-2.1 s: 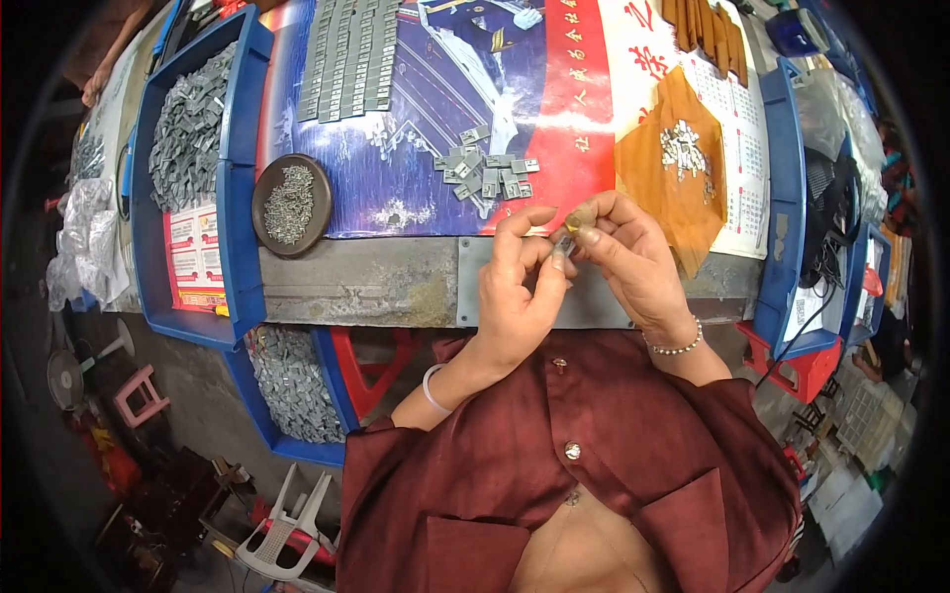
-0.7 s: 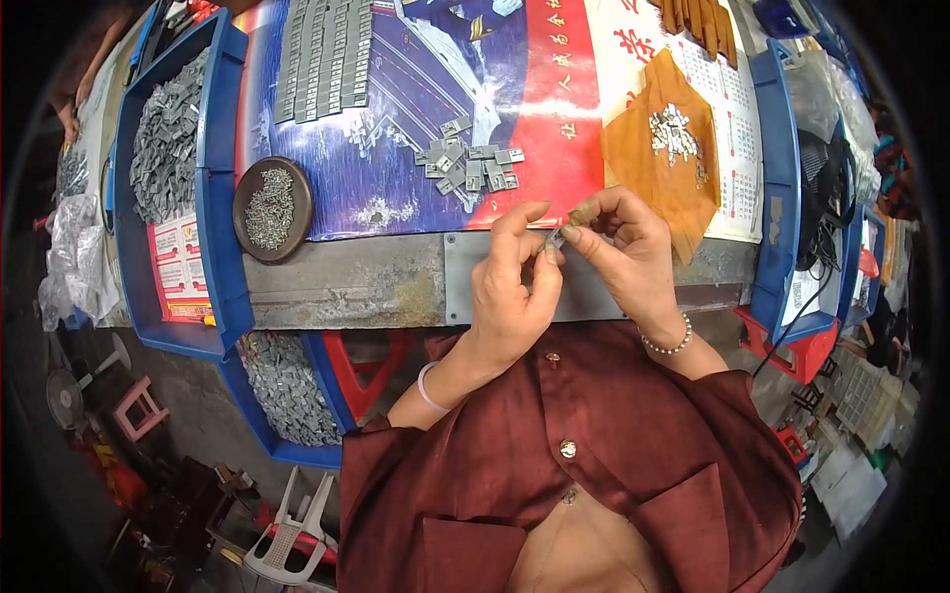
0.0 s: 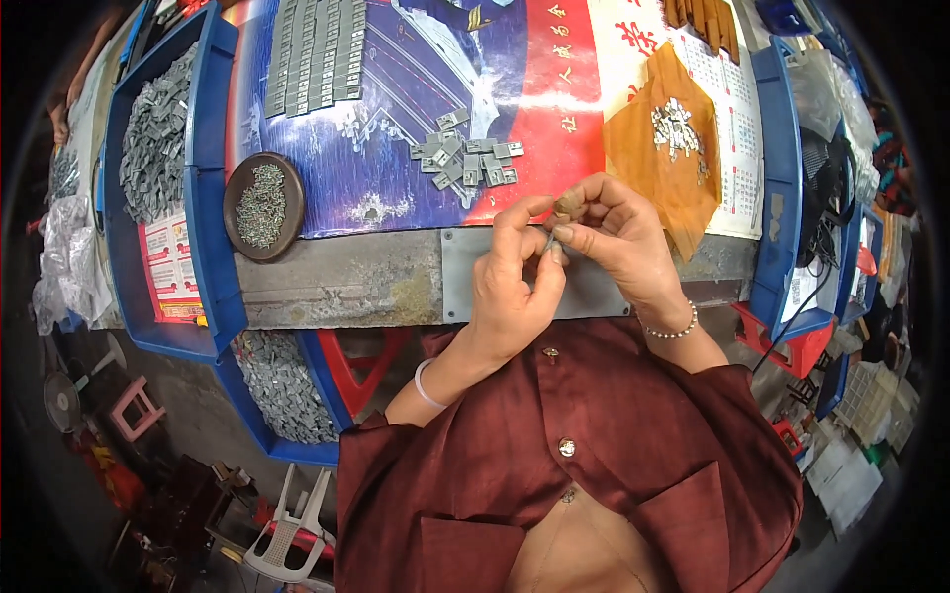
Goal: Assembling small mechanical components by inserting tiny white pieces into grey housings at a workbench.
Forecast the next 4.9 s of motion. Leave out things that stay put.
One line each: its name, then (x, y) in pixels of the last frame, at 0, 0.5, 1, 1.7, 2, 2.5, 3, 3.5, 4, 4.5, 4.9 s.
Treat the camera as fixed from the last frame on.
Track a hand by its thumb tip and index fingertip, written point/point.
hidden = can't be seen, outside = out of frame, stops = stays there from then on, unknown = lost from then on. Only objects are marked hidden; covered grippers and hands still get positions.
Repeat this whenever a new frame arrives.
small grey housing: (552, 237) (564, 231) (561, 241) (553, 251) (546, 250) (529, 259) (469, 153) outside outside stops
left hand: (553, 253)/(538, 198) (554, 242)/(539, 186) (550, 253)/(535, 195) (550, 267)/(534, 207) (544, 264)/(526, 203) (530, 263)/(513, 195) (451, 253)/(418, 207) (437, 258)/(417, 237) (440, 264)/(423, 247) stops
right hand: (563, 225)/(566, 205) (598, 192)/(585, 184) (578, 232)/(570, 204) (568, 248)/(571, 226) (576, 238)/(570, 214) (570, 267)/(552, 247) (488, 165)/(472, 146) outside outside stops

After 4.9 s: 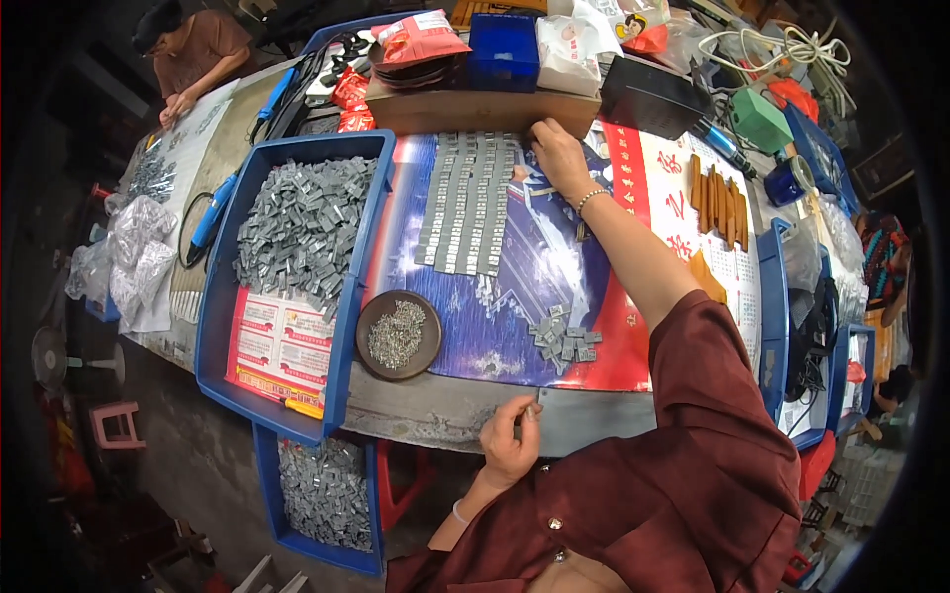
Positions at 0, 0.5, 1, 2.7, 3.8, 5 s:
small grey housing: hidden hidden hidden (585, 412) (633, 410) (638, 403)
left hand: (527, 408)/(524, 396) (526, 403)/(528, 392) (497, 394)/(496, 377) (587, 419)/(572, 372) (620, 406)/(611, 372) (630, 402)/(633, 392)
right hand: (537, 141)/(537, 134) (574, 231)/(567, 219) (537, 308)/(536, 299) (595, 408)/(590, 394) (651, 419)/(649, 399) (679, 370)/(682, 354)

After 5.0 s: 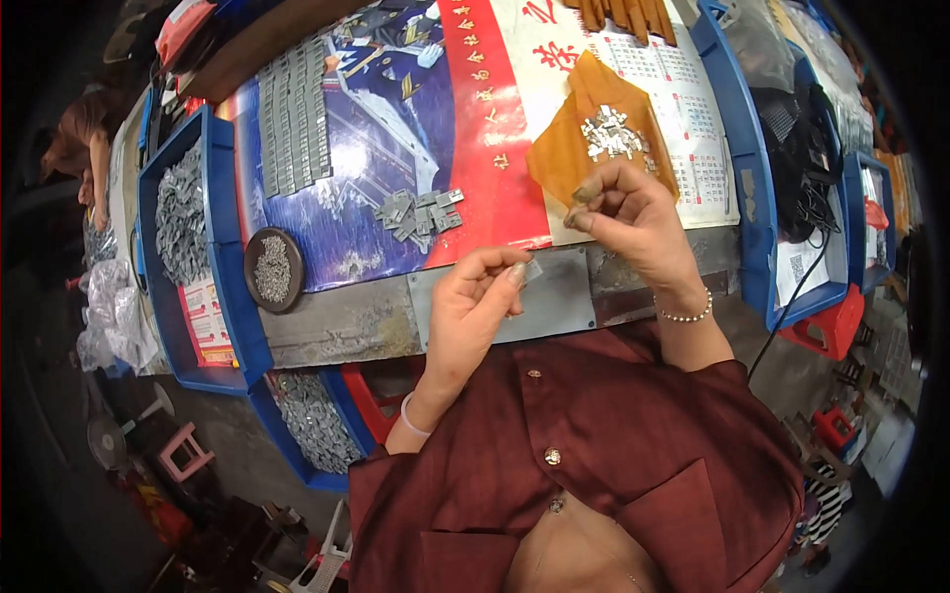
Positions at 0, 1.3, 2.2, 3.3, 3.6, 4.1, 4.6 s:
small grey housing: (531, 271) (522, 277) (508, 269) (508, 267) (502, 269) stops
left hand: (516, 273)/(523, 258) (510, 277)/(511, 263) (503, 279)/(488, 246) (507, 276)/(489, 247) (506, 274)/(487, 242) (504, 280)/(482, 242) (502, 287)/(481, 248)
right hand: (579, 216)/(581, 194) (537, 259)/(541, 242) (526, 257)/(528, 247) (515, 252)/(512, 237) (506, 255)/(509, 242) (516, 270)/(507, 247) (514, 268)/(506, 246)

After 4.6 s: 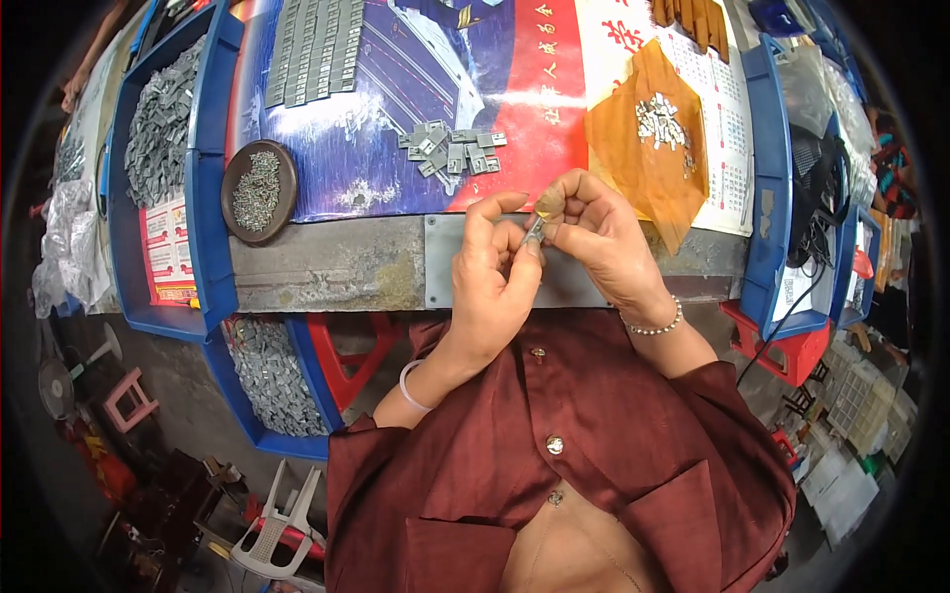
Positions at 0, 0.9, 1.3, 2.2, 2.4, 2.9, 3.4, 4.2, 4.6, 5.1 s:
small grey housing: (534, 233) (506, 239) (464, 248) outside outside outside hidden hidden hidden hidden
left hand: (532, 247)/(517, 201) (499, 253)/(483, 195) (476, 246)/(457, 190) (428, 264)/(403, 257) (427, 263)/(408, 256) (425, 262)/(410, 252) (420, 253)/(411, 234) (463, 236)/(448, 196) (493, 238)/(498, 214) (523, 245)/(530, 227)
right hand: (552, 228)/(548, 203) (547, 237)/(527, 209) (499, 258)/(469, 240) outside outside outside (488, 80)/(478, 62) (510, 237)/(484, 213) (644, 157)/(646, 135) (646, 143)/(661, 142)

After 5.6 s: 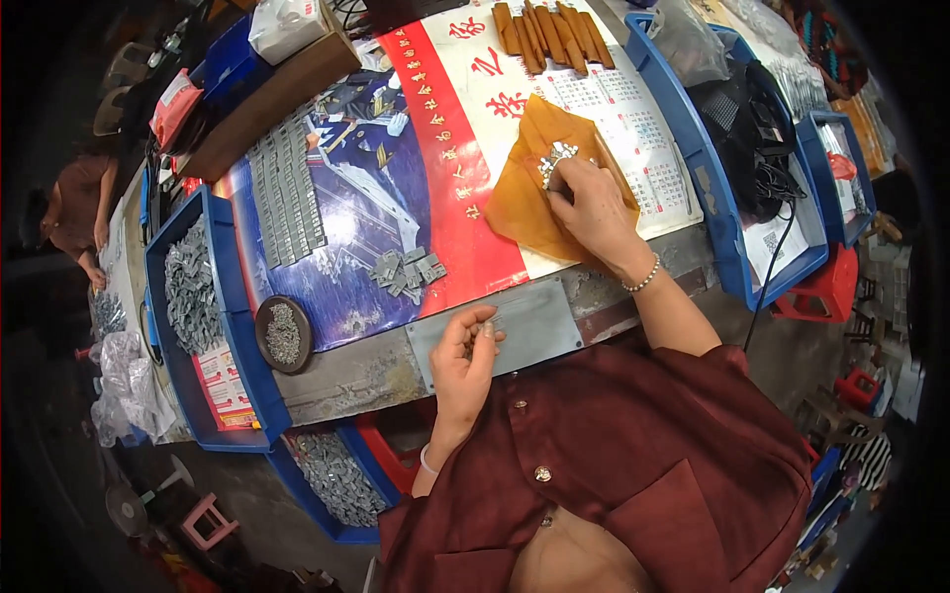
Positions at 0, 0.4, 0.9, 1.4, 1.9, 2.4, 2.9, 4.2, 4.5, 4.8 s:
small grey housing: (494, 328) (501, 329) (509, 318) (529, 272) (568, 253) (527, 306) (514, 321) (497, 334) stops
left hand: (488, 327)/(490, 312) (494, 328)/(496, 312) (502, 317)/(506, 303) (515, 272)/(519, 259) (557, 238)/(566, 237) (515, 293)/(523, 284) (503, 311)/(511, 302) (485, 326)/(494, 313) stops
right hand: (559, 190)/(565, 188) (559, 189)/(561, 181) (571, 184)/(569, 180) (566, 200)/(566, 190) (575, 207)/(574, 199) (565, 205)/(565, 198) (519, 249)/(516, 238) (502, 221)/(500, 211) stops

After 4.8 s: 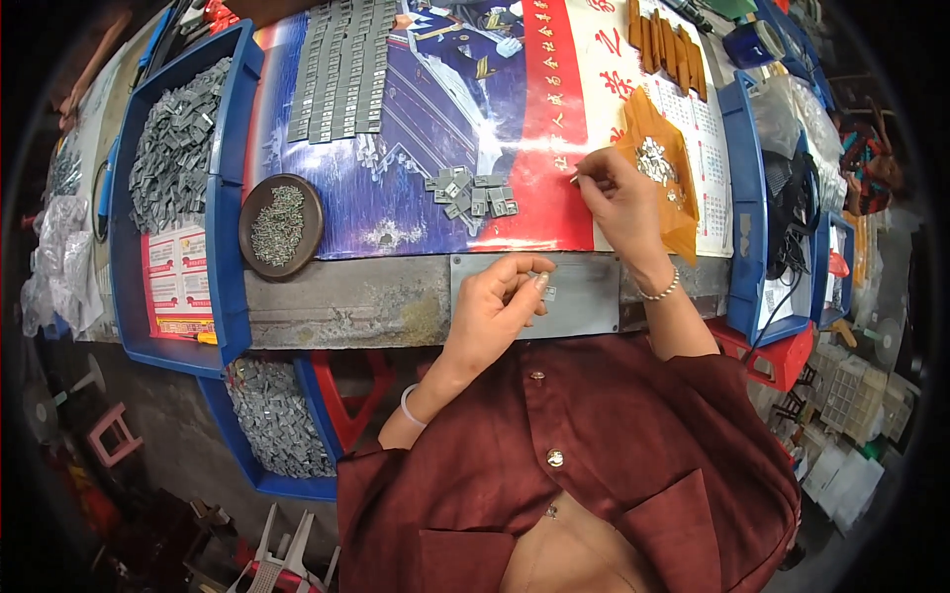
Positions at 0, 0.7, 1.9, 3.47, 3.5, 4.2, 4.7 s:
small grey housing: (549, 294) (548, 273) (548, 284) (552, 264) stops
tiny silvery-white insert: (574, 178) (551, 239) hidden hidden hidden hidden hidden
left hand: (541, 280)/(548, 271) (542, 256)/(542, 254) (539, 270)/(539, 263) (538, 263)/(540, 245) (536, 262)/(539, 241) (533, 268)/(531, 233) (532, 271)/(532, 233)
right hand: (585, 180)/(584, 172) (563, 246)/(566, 230) (583, 239)/(582, 236) (571, 256)/(579, 244) (570, 257)/(578, 244) (564, 258)/(569, 244) (560, 264)/(564, 248)

